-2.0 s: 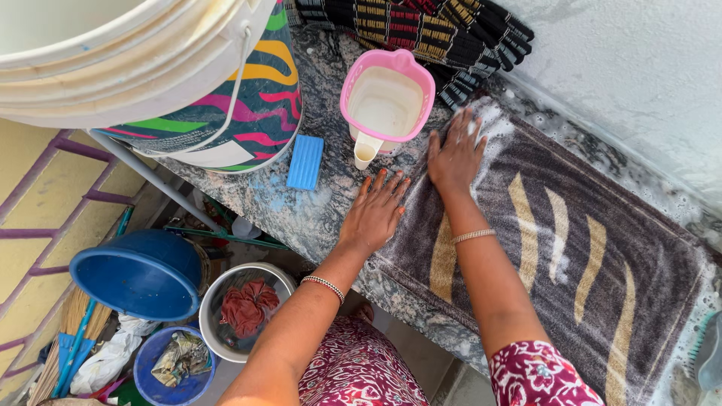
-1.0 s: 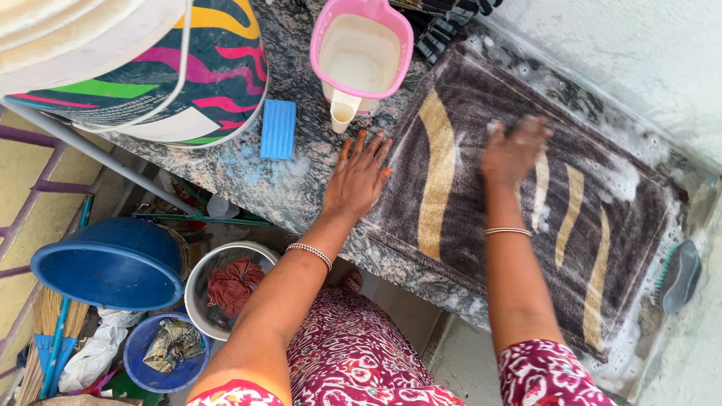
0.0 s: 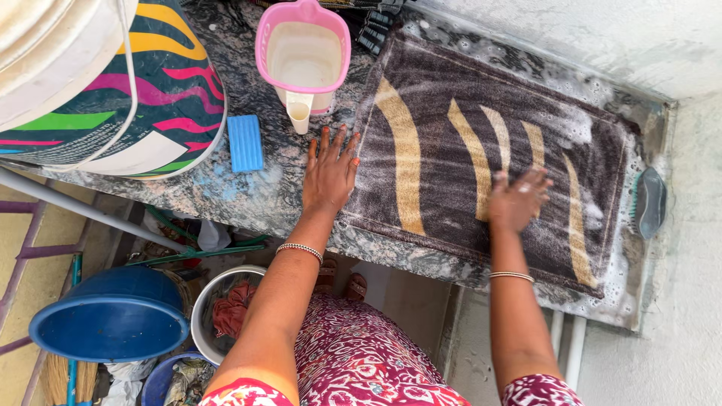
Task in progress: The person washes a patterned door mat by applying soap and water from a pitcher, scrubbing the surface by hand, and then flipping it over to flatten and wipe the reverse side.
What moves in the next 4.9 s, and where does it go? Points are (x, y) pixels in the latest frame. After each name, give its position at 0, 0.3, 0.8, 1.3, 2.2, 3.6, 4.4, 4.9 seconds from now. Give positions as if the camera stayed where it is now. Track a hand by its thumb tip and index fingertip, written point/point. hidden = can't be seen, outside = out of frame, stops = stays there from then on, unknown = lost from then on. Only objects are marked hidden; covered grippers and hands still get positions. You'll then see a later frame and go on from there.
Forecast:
pink and white plastic pitcher: (303, 56) (303, 56) (290, 59) (376, 149) (288, 71) stops
left hand: (356, 159)/(356, 136) (351, 158)/(346, 143) (291, 80)/(284, 85) (384, 134)/(360, 132) (303, 157)/(290, 154) (388, 139)/(379, 108) (392, 139)/(377, 103) (391, 134)/(379, 100)
right hand: (502, 175)/(535, 170) (367, 181)/(397, 152) (365, 182)/(378, 160) (434, 151)/(428, 142) (503, 199)/(534, 195) (380, 116)/(394, 87) (374, 74)/(383, 48) (534, 95)/(561, 91)

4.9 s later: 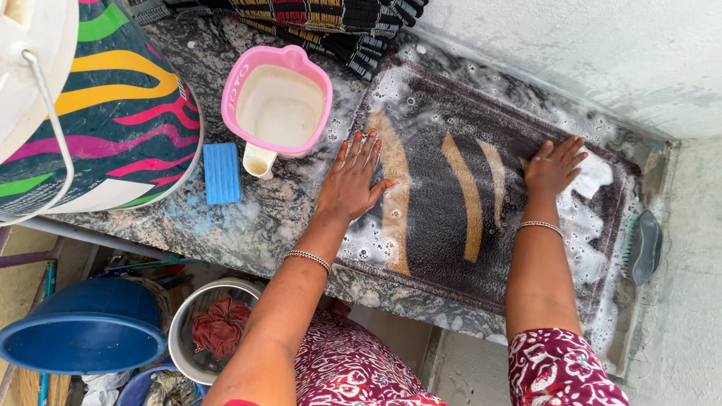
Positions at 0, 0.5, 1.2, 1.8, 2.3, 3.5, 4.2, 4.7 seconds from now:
left hand: (389, 180)/(378, 140) (397, 185)/(381, 137) (392, 180)/(378, 140) (381, 177)/(371, 143) (382, 179)/(371, 146) (383, 181)/(376, 145) (445, 184)/(438, 150) (446, 186)/(444, 151)
right hand: (544, 137)/(574, 133) (371, 145)/(360, 112) (506, 126)/(530, 114) (358, 212)/(370, 178) (497, 217)/(532, 211) (519, 275)/(545, 270) (410, 249)/(438, 225) (586, 294)/(612, 299)

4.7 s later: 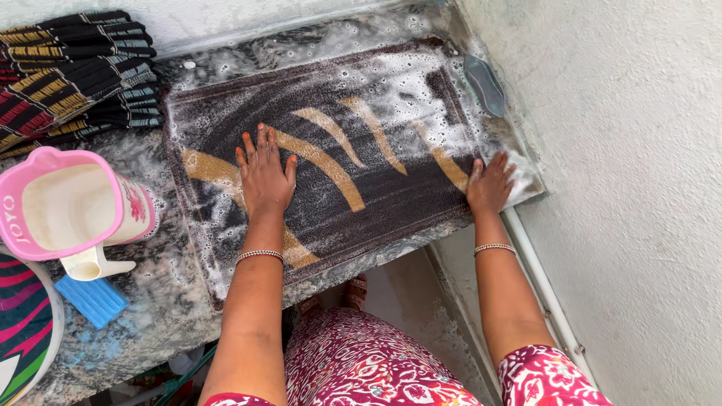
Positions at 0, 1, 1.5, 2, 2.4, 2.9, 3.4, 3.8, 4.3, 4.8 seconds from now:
left hand: (292, 156)/(270, 129) (288, 159)/(269, 134) (278, 161)/(266, 136) (279, 160)/(267, 135) (280, 161)/(268, 137) (278, 161)/(267, 135) (280, 160)/(269, 135) (281, 162)/(270, 135) (277, 163)/(262, 136) (278, 178)/(252, 155)
right hand: (472, 159)/(497, 148) (428, 130)/(458, 117) (293, 159)/(296, 126) (393, 89)/(425, 73) (274, 139)/(267, 113) (395, 65)/(419, 47) (345, 83)/(363, 55) (425, 105)/(455, 93) (436, 173)/(475, 166) (366, 218)/(384, 185)

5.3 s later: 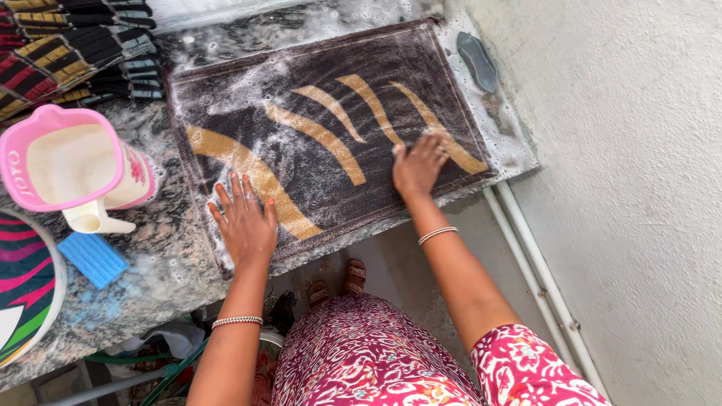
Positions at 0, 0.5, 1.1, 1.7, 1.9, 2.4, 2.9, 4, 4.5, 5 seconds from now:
left hand: (270, 200)/(243, 176) (333, 178)/(314, 156) (273, 205)/(240, 190) (255, 160)/(230, 137) (248, 158)/(216, 143) (318, 137)/(311, 113) (320, 120)/(292, 93) (365, 90)/(343, 63) (223, 91)/(201, 72) (252, 213)/(228, 190)
right hand: (402, 143)/(430, 131) (327, 160)/(345, 131) (327, 164)/(344, 136) (329, 164)/(345, 137) (328, 164)/(344, 137) (328, 168)/(345, 139) (324, 168)/(341, 139) (320, 178)/(343, 141) (328, 172)/(345, 144) (327, 168)/(344, 139)

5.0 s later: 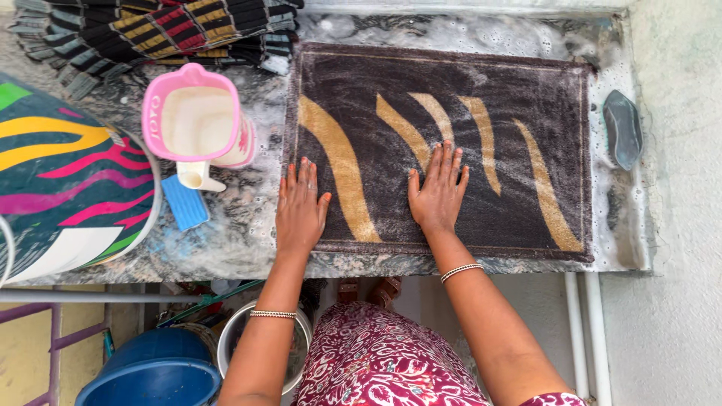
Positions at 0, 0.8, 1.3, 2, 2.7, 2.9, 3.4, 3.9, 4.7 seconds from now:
left hand: (328, 193)/(311, 164) (340, 144)/(321, 114) (339, 146)/(323, 113) (333, 141)/(321, 111) stops
right hand: (414, 170)/(441, 145) (470, 187)/(502, 160) (465, 149)/(510, 143) (514, 131)/(547, 110) (357, 133)/(357, 94) (491, 91)/(516, 69) (427, 68)/(468, 48) (433, 76)/(449, 42) (382, 103)/(414, 78)

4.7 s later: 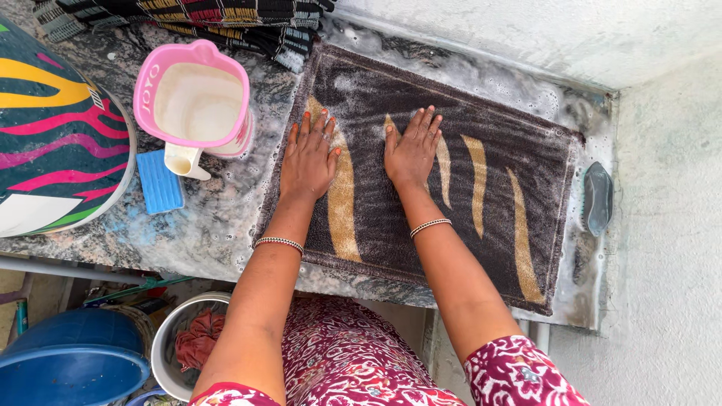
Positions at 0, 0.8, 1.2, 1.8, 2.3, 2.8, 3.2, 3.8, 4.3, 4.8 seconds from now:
left hand: (337, 149)/(331, 119) (368, 79)/(365, 49) (389, 83)/(382, 52) (348, 89)/(332, 60) (313, 185)/(291, 155) (346, 157)/(318, 127) (336, 200)/(317, 166) (352, 172)/(330, 137) (336, 171)/(327, 142) (336, 175)/(325, 144)
right hand: (391, 126)/(424, 109) (393, 128)/(426, 108) (396, 130)/(428, 110) (397, 131)/(429, 112) (403, 129)/(433, 112) (403, 129)/(433, 111) (406, 130)/(435, 113) (406, 131)/(436, 113) (326, 224)/(335, 191) (523, 250)/(556, 247)

